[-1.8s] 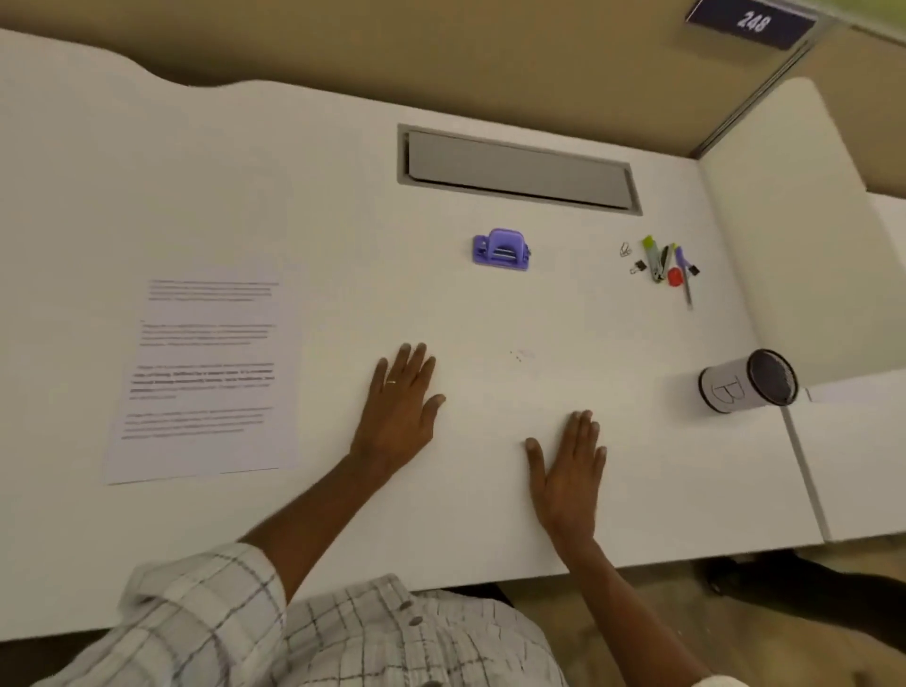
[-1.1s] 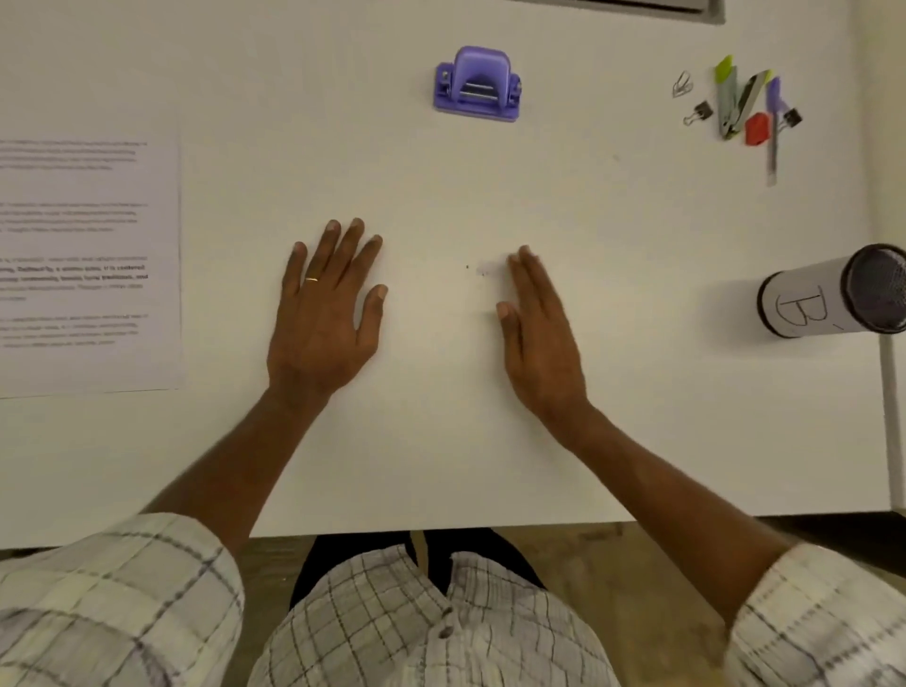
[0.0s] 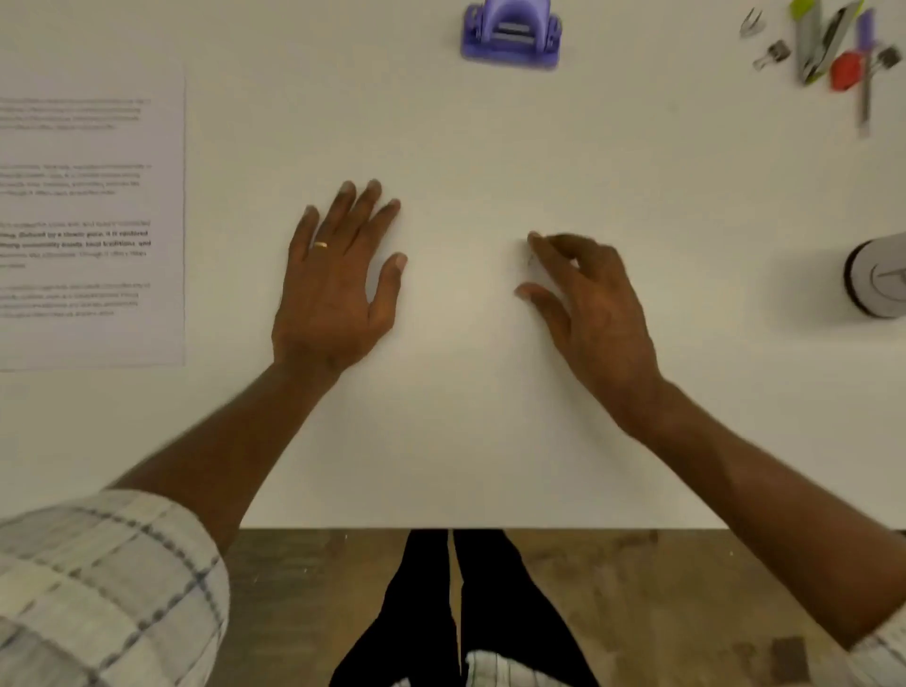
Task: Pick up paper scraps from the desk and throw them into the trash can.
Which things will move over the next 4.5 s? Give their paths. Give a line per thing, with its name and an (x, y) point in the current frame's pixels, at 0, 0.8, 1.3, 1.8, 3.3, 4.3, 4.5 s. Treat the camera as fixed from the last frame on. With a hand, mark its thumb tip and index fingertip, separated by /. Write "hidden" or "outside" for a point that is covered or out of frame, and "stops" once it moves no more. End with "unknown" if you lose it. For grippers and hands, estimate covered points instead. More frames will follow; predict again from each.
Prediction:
small white paper scraps: (531, 261) (525, 250) (683, 208) outside hidden hidden hidden
left hand: (393, 250)/(384, 195) (392, 250)/(383, 194) (392, 256)/(384, 199) (378, 258)/(377, 207) (386, 255)/(391, 202) (373, 247)/(388, 197) (375, 247)/(388, 197)
right hand: (533, 283)/(541, 238) (556, 247)/(532, 247) (696, 203)/(684, 193) outside (621, 261)/(684, 220) (532, 291)/(546, 266) (529, 249)/(525, 230)

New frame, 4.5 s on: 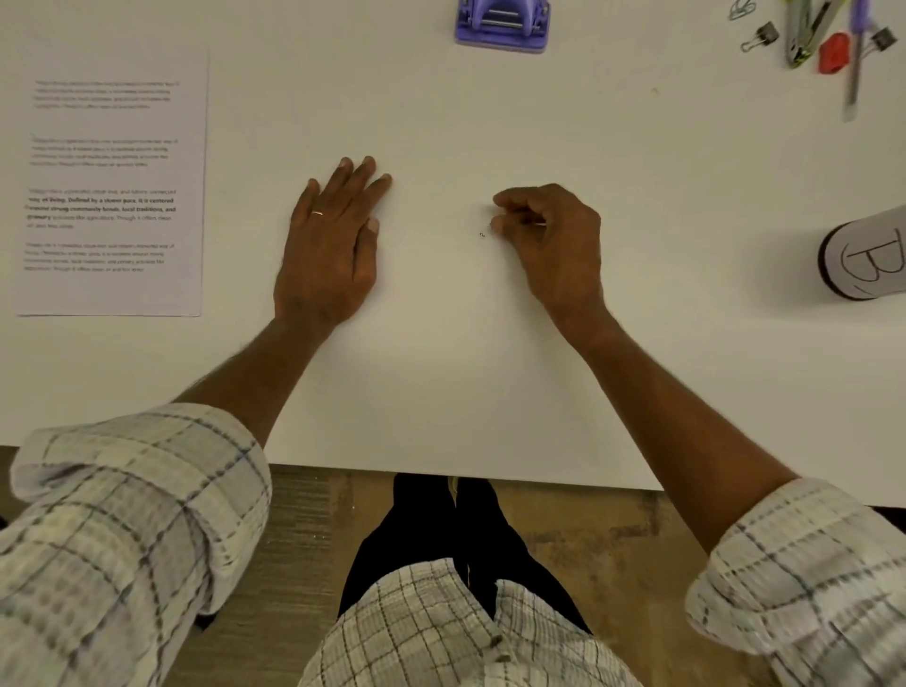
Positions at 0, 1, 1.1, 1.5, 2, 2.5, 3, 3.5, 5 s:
small printed paper scraps: (486, 231) (498, 242) (498, 228) (535, 192) outside outside hidden hidden hidden
tiny white paper scrap: hidden hidden hidden hidden hidden hidden (520, 213) (513, 241) (521, 209)
right hand: (506, 220)/(503, 202) (551, 240)/(512, 234) (550, 233)/(514, 226) (538, 191)/(535, 180) outside outside outside (534, 242)/(521, 236) (526, 206)/(525, 199)

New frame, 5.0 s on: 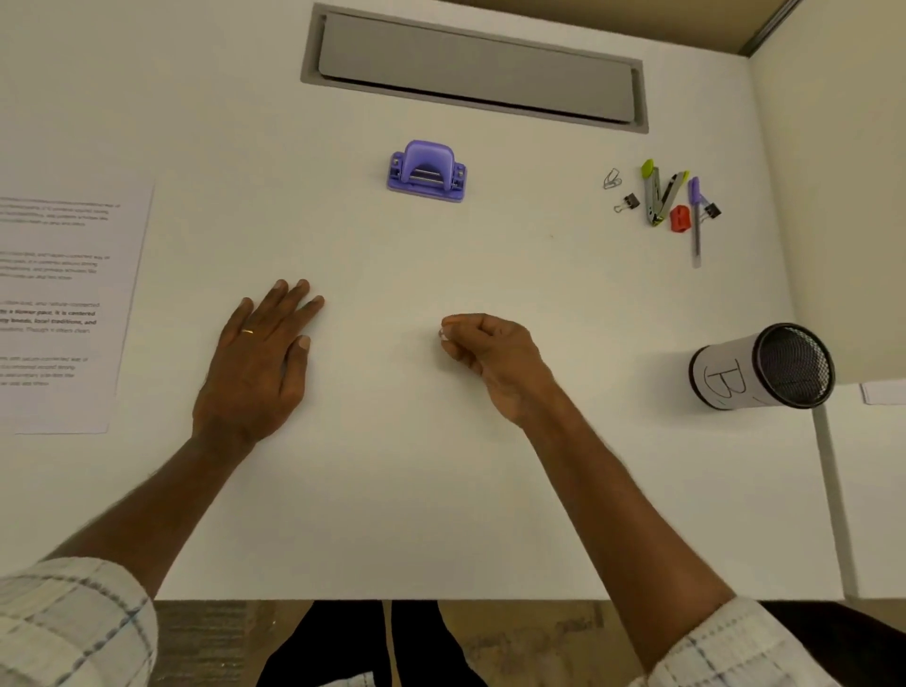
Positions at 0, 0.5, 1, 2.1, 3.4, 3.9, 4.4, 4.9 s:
tiny white paper scrap: (442, 333) (769, 341) (802, 365) hidden hidden hidden hidden hidden
tiny white paper scrap: (496, 378) (496, 378) (496, 378) (439, 381) (490, 346) (774, 373) (813, 373) (803, 364)
right hand: (446, 332)/(444, 327) (769, 342)/(782, 337) (822, 359)/(833, 352) (455, 362)/(454, 358) (515, 324)/(505, 328) (800, 344)/(793, 356) (822, 355)/(806, 341) (814, 341)/(813, 333)

